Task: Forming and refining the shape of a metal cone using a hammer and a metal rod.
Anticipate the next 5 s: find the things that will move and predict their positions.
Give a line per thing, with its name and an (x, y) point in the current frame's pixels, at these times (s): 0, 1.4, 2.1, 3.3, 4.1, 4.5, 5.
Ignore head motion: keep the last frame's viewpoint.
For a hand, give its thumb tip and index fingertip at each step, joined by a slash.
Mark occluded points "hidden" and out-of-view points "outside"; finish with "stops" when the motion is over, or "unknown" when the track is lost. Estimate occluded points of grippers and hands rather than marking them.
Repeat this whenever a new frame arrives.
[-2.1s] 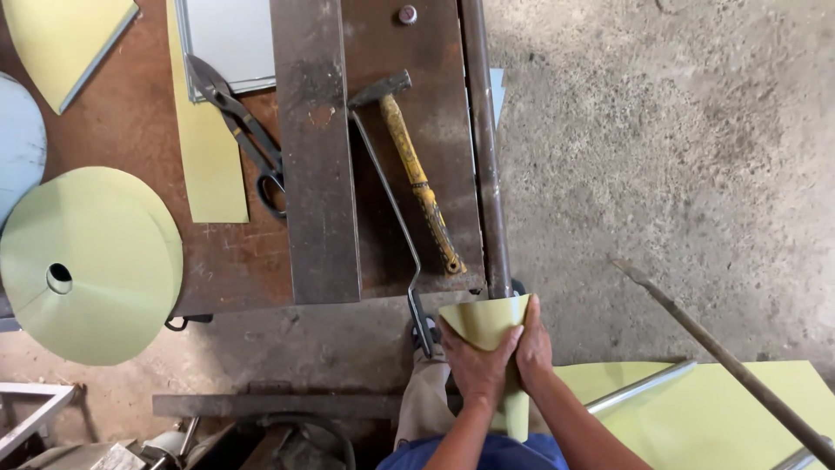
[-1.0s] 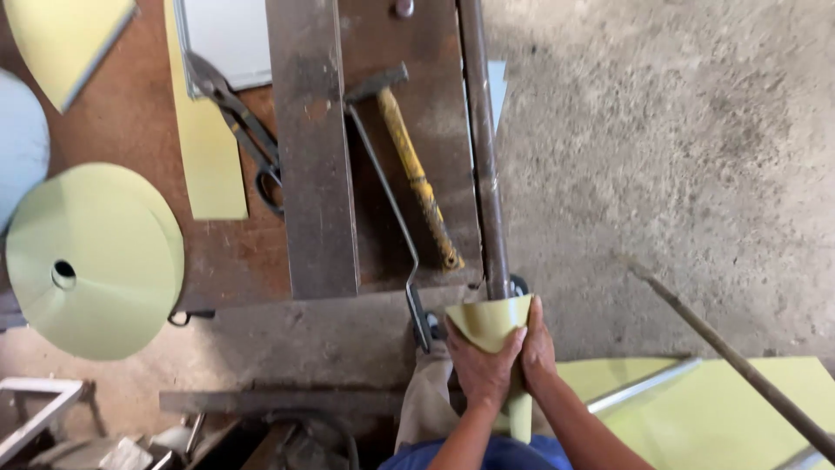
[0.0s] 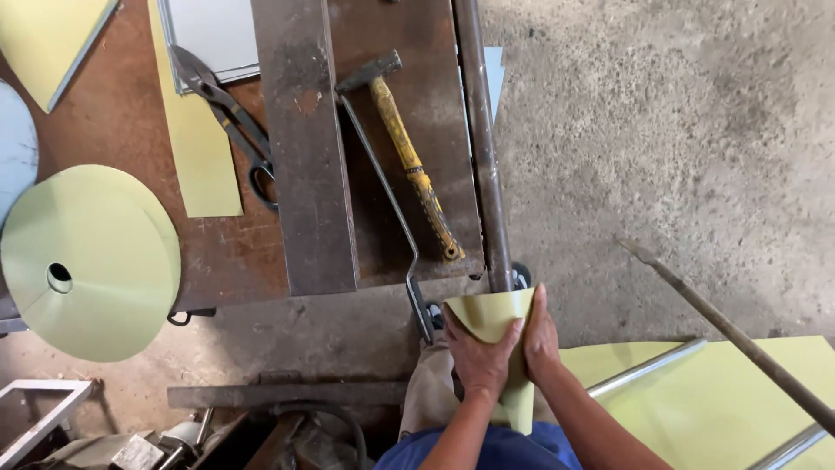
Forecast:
yellow-green sheet metal cone with grey interior: (500, 339) (504, 338) (507, 335) (540, 426) outside outside outside
left hand: (521, 322)/(439, 307) (530, 316)/(445, 296) (533, 315)/(445, 294) (498, 403)/(504, 405) (546, 456)/(545, 435) (493, 427)/(481, 410) (510, 399)/(469, 400)
right hand: (547, 289)/(520, 303) (552, 289)/(523, 299) (558, 292)/(536, 294) (610, 417)/(595, 410) outside (640, 434)/(656, 423) (574, 392)/(613, 408)

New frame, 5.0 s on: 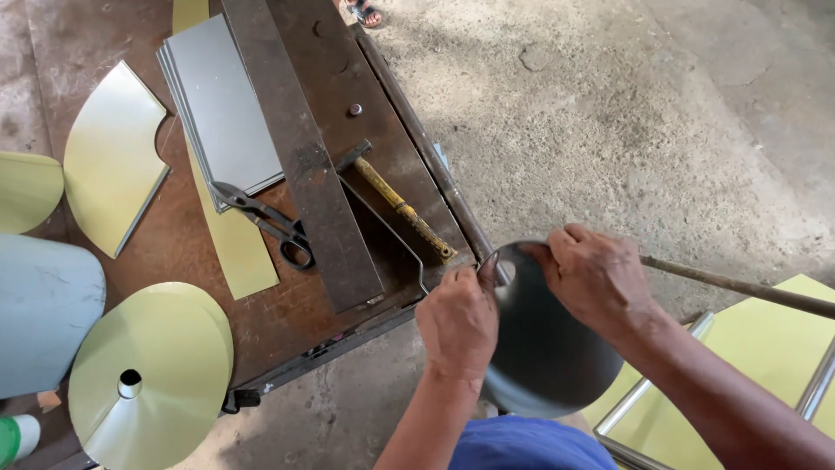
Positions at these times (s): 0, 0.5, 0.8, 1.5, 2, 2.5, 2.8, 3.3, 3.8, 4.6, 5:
yellow-green sheet metal cone with grey interior: (545, 333) (541, 330) (538, 322) (528, 350) (535, 363) (596, 425) (615, 399) (538, 339) (522, 319) (515, 323) (514, 324)
left hand: (493, 264)/(474, 290) (499, 257)/(480, 282) (468, 277)/(447, 303) (480, 291)/(477, 283) (504, 294)/(485, 304) (558, 328)/(550, 305) (552, 389)/(538, 395) (518, 307)/(473, 297) (473, 289)/(455, 305) (471, 296)/(454, 310) (472, 290)/(454, 303)
right hand: (531, 250)/(561, 254) (534, 253)/(545, 249) (552, 257)/(565, 250) (524, 279)/(530, 269) (546, 283)/(557, 280) (629, 379)/(600, 372) (616, 393)/(615, 358) (550, 323)/(554, 318) (519, 278)/(544, 286) (515, 284)/(532, 291) (518, 285)/(530, 294)

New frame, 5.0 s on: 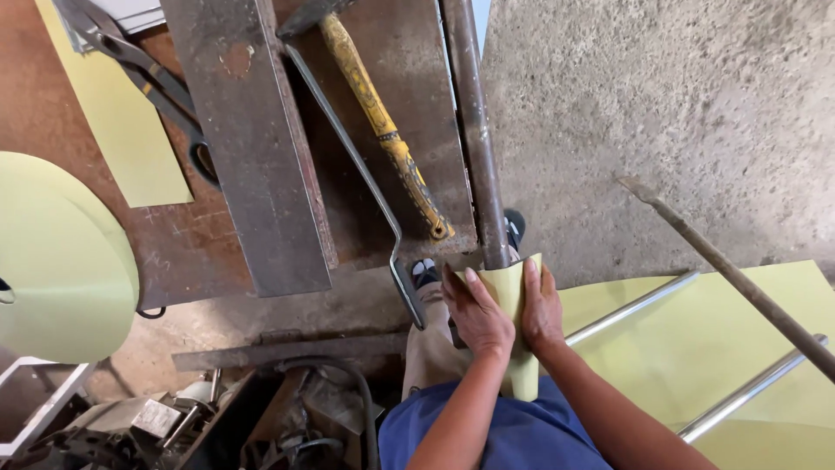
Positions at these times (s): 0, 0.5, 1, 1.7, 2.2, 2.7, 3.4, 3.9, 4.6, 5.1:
yellow-green sheet metal cone with grey interior: (508, 316) (518, 318) (510, 308) (510, 295) (510, 320) (513, 304) (512, 316) (511, 306) (507, 311) (509, 312)
left hand: (471, 272)/(443, 264) (459, 271)/(440, 260) (457, 270)/(443, 267) (460, 272)/(456, 268) (454, 280)/(451, 278) (461, 274)/(457, 273) (449, 279)/(453, 285) (457, 274)/(453, 279) (447, 275)/(435, 281) (443, 281)/(443, 286)
right hand: (534, 265)/(542, 264) (565, 257)/(533, 265) (539, 251)/(567, 255) (531, 254)/(563, 256) (539, 257)/(569, 257) (532, 261)/(569, 256) (542, 270)/(579, 262) (534, 271)/(561, 263) (536, 269)/(561, 263) (534, 279)/(565, 271)

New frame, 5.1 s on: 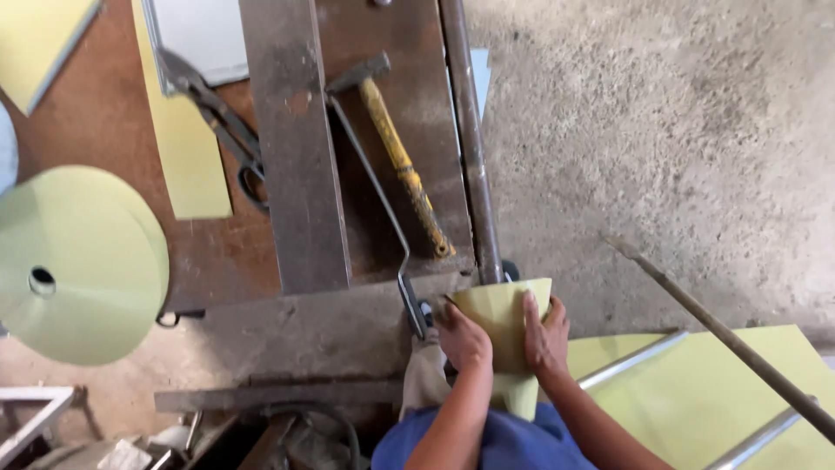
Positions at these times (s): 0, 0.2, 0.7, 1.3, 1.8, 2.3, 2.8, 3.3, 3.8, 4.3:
left hand: (446, 301)/(445, 309) (448, 303)/(445, 315) (449, 309)/(439, 321) (463, 303)/(443, 318) (455, 301)/(445, 313) (457, 306)/(448, 317) (456, 299)/(444, 309) (461, 295)/(452, 305) (459, 297)/(456, 307) (455, 298)/(440, 309)
right hand: (528, 302)/(556, 299) (527, 295)/(553, 296) (525, 298)/(551, 295) (532, 304)/(541, 300) (536, 299)/(553, 300) (544, 297)/(557, 296) (542, 296)/(546, 297) (527, 288)/(544, 294) (522, 294)/(547, 296) (537, 293)/(544, 288)

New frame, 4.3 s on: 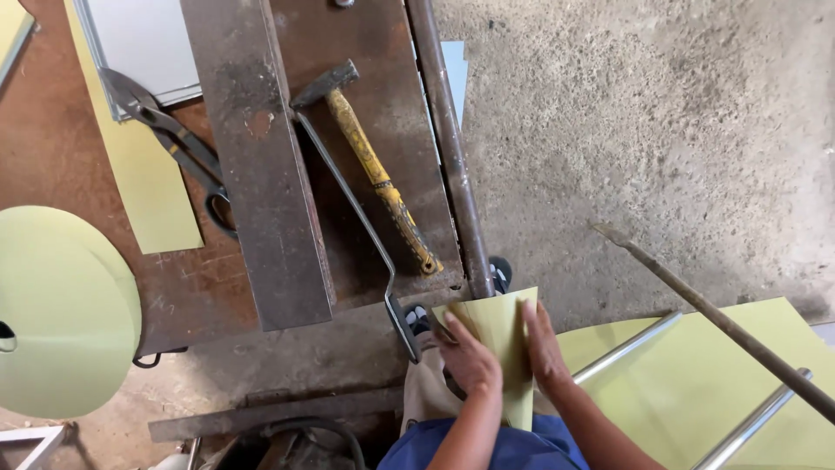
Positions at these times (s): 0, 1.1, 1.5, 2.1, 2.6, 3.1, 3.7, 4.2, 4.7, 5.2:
left hand: (446, 314)/(432, 323) (447, 319)/(437, 323) (456, 304)/(453, 314) (444, 314)/(439, 318) (452, 307)/(450, 310) (446, 316)/(454, 318) (461, 311)/(460, 314) (459, 315)/(464, 315) (453, 308)/(458, 313) (455, 305)/(470, 318)
right hand: (530, 302)/(537, 294) (531, 312)/(552, 303) (526, 307)/(541, 303) (532, 312)/(554, 304) (524, 310)/(542, 305) (519, 313)/(547, 302) (530, 304)/(554, 295) (523, 310)/(555, 299) (525, 311)/(559, 295) (517, 315)/(564, 295)

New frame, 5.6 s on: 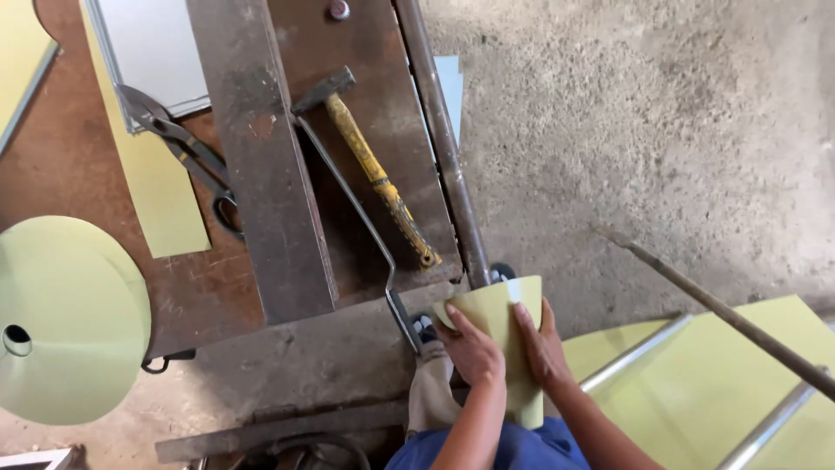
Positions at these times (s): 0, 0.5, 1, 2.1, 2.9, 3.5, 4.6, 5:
yellow-green sheet metal cone with grey interior: (502, 337) (503, 336) (496, 333) (502, 340) (510, 352) (608, 432) (585, 349) (586, 423)
left hand: (450, 309)/(439, 317) (448, 310)/(449, 315) (449, 309)/(446, 313) (446, 308)/(446, 311) (449, 327)/(450, 327) (536, 379)/(603, 394) (469, 385)/(503, 326) (502, 350)/(585, 341)
right hand: (525, 305)/(544, 295) (520, 309)/(551, 294) (518, 298)/(543, 291) (527, 294)/(545, 289) (535, 310)/(559, 301) outside/(690, 407) (640, 379)/(658, 341) outside/(644, 333)

